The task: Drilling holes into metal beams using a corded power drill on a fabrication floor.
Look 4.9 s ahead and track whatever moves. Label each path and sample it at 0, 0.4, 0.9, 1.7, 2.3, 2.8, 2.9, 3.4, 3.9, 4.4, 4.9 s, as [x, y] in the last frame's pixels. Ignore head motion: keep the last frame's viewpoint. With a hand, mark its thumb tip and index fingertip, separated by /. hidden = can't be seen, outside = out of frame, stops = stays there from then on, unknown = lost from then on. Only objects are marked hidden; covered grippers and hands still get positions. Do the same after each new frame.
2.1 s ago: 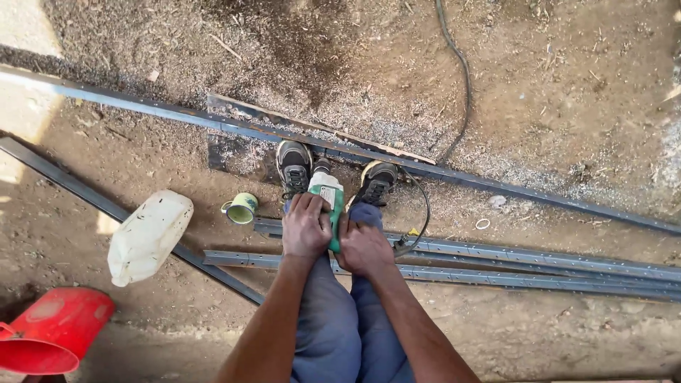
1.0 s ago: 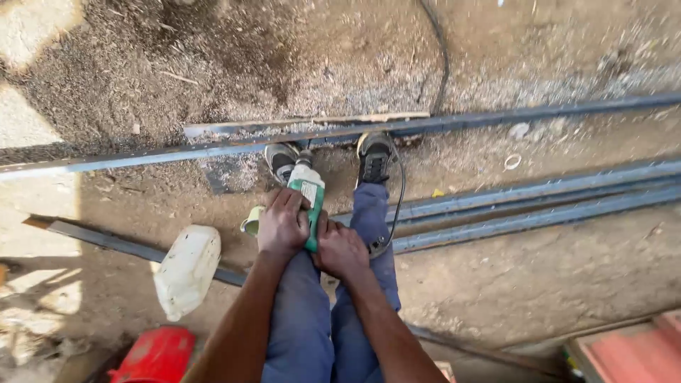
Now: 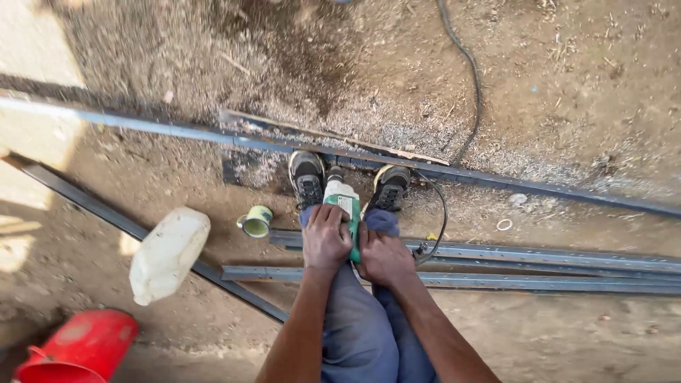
green and white corded power drill: [343, 209] [356, 205] [352, 208] [336, 226] [335, 268] [303, 220] [303, 217] [310, 211] [311, 203] [309, 208] [306, 199]
left hand: [339, 224]/[344, 224] [344, 216]/[350, 218] [333, 216]/[341, 219] [362, 233]/[319, 223] [344, 245]/[335, 246] [309, 202]/[308, 198] [307, 199]/[300, 196] [318, 190]/[310, 194] [302, 201]/[293, 196] [304, 222]/[304, 215] [302, 214]/[307, 210]
right hand: [357, 256]/[363, 223] [358, 251]/[364, 224] [357, 249]/[361, 222] [359, 281]/[357, 253] [351, 317]/[357, 282] [316, 262]/[323, 229] [315, 259]/[319, 226] [322, 250]/[330, 220] [322, 249]/[336, 218] [327, 251]/[328, 227] [324, 249]/[326, 222]

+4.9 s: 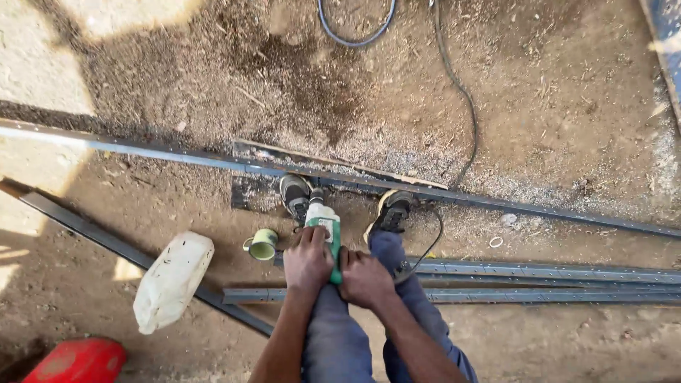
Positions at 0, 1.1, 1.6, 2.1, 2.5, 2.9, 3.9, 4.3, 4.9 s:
left hand: [321, 243]/[326, 239] [325, 235]/[329, 233] [324, 234]/[327, 233] [322, 232]/[325, 233] [323, 231]/[327, 231] [323, 230]/[327, 232] [320, 229]/[324, 229] [319, 227]/[324, 228] [318, 225]/[319, 225]
right hand: [342, 276]/[342, 250] [341, 269]/[344, 244] [340, 270]/[344, 247] [338, 267]/[343, 246] [337, 267]/[344, 249] [336, 267]/[345, 250] [336, 266]/[343, 246] [330, 265]/[343, 243] [327, 266]/[329, 230]

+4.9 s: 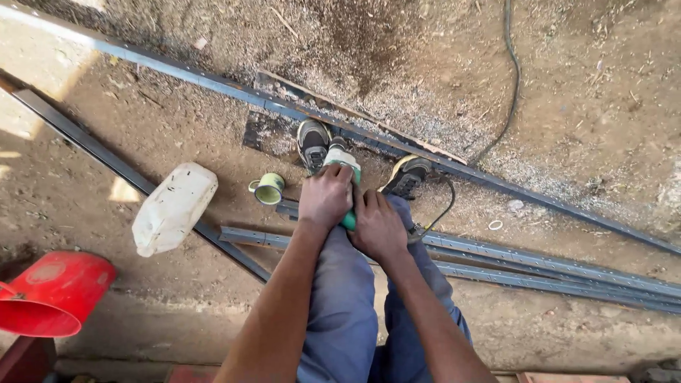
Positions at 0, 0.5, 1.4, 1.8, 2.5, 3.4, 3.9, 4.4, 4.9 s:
green and white corded power drill: [344, 176] [341, 178] [344, 177] [345, 175] [345, 175] [342, 179] [343, 185] [343, 185] [359, 234]
left hand: [347, 180]/[348, 180] [352, 184]/[350, 185] [353, 182]/[353, 182] [353, 182]/[353, 182] [352, 181]/[352, 182] [349, 174]/[320, 169] [366, 174]/[320, 171] [368, 176]/[320, 172] [374, 224]/[339, 216]
right hand: [347, 222]/[355, 186] [351, 224]/[358, 188] [351, 227]/[360, 188] [349, 227]/[360, 188] [347, 227]/[359, 186] [345, 225]/[353, 185] [345, 228]/[354, 192] [351, 234]/[358, 192] [369, 287]/[374, 240]

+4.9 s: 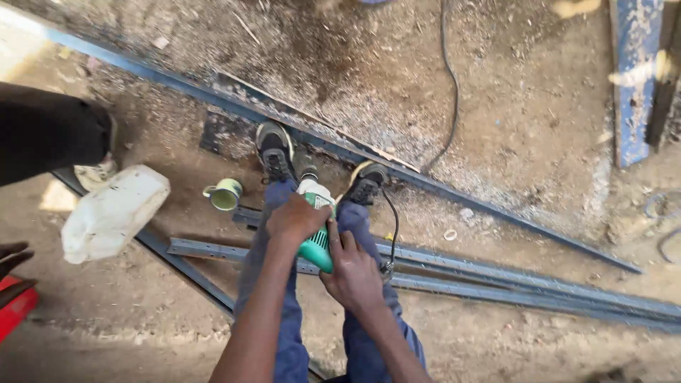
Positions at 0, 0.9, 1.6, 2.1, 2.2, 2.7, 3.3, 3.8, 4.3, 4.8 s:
green and white corded power drill: [316, 218] [350, 241] [316, 209] [293, 213] [290, 213] [309, 227] [310, 229] [319, 228] [328, 225] [320, 227]
long blue-gray steel angle beam: [344, 150] [344, 150] [344, 150] [344, 150] [344, 150] [338, 140] [352, 144] [359, 163] [376, 172] [376, 169]
left hand: [330, 205]/[297, 204] [337, 204]/[344, 211] [308, 186]/[295, 184] [273, 181]/[265, 191] [275, 185]/[268, 194] [301, 213]/[290, 213] [307, 216]/[291, 212] [321, 216]/[304, 211] [329, 212]/[313, 207] [322, 214]/[308, 209]
right hand: [327, 271]/[331, 222] [348, 288]/[363, 258] [350, 288]/[364, 262] [367, 235]/[375, 223] [361, 202]/[371, 192] [326, 143]/[342, 141] [356, 142]/[364, 152] [467, 206]/[466, 205] [370, 169]/[384, 164] [362, 161]/[363, 165]

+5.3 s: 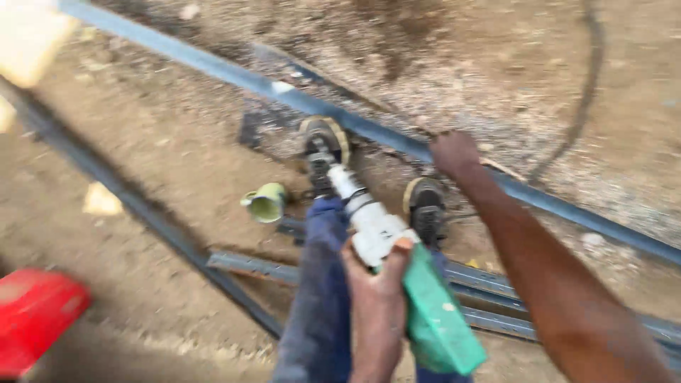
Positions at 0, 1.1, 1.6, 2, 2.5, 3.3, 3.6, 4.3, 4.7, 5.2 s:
green and white corded power drill: [406, 271] [422, 257] [393, 250] [395, 249] [513, 303] outside [600, 373] [584, 296] stops
long blue-gray steel angle beam: [426, 152] [457, 178] stops
left hand: [406, 243]/[371, 230] [399, 215]/[374, 214] [375, 207]/[363, 206] [373, 193]/[366, 206] [488, 253]/[513, 249] outside [603, 336]/[611, 344] [591, 260]/[587, 271] [599, 262]/[602, 275] [598, 259]/[594, 268]
right hand: [440, 158]/[442, 159] [471, 371]/[434, 330] [394, 332]/[416, 312] [395, 333]/[418, 306] outside/[552, 343] outside outside [587, 357]/[589, 345] [579, 356]/[591, 324] [576, 352]/[598, 320]

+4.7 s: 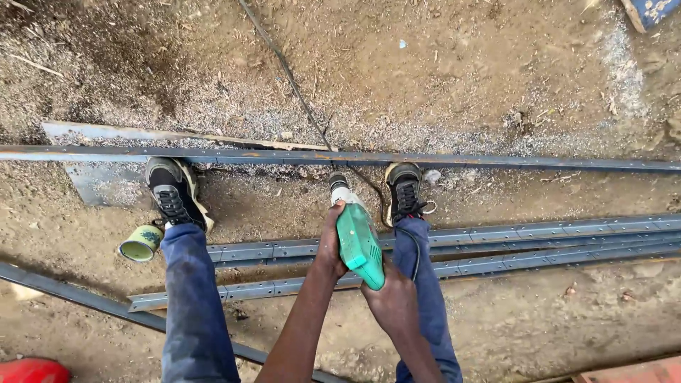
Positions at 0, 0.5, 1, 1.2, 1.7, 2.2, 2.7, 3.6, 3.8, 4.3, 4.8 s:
green and white corded power drill: [355, 234] [355, 231] [352, 230] [344, 236] [350, 232] [357, 224] [358, 222] [359, 223] [362, 221] [359, 219] [359, 215]
left hand: [343, 203]/[364, 210] [341, 201]/[362, 206] [338, 198]/[362, 204] [329, 217]/[336, 223] [337, 246]/[336, 236] [336, 245]/[343, 232] [335, 236]/[342, 226] [339, 234]/[347, 224] [339, 234]/[347, 224] [334, 230]/[343, 221] [337, 226]/[345, 217]
right hand: [366, 283]/[378, 252] [363, 280]/[380, 247] [358, 278]/[379, 245] [353, 287]/[370, 250] [376, 275]/[374, 257] [387, 265]/[386, 249] [382, 261]/[382, 246] [377, 265]/[379, 247] [379, 266]/[381, 249] [377, 263]/[379, 246] [380, 260]/[378, 243]

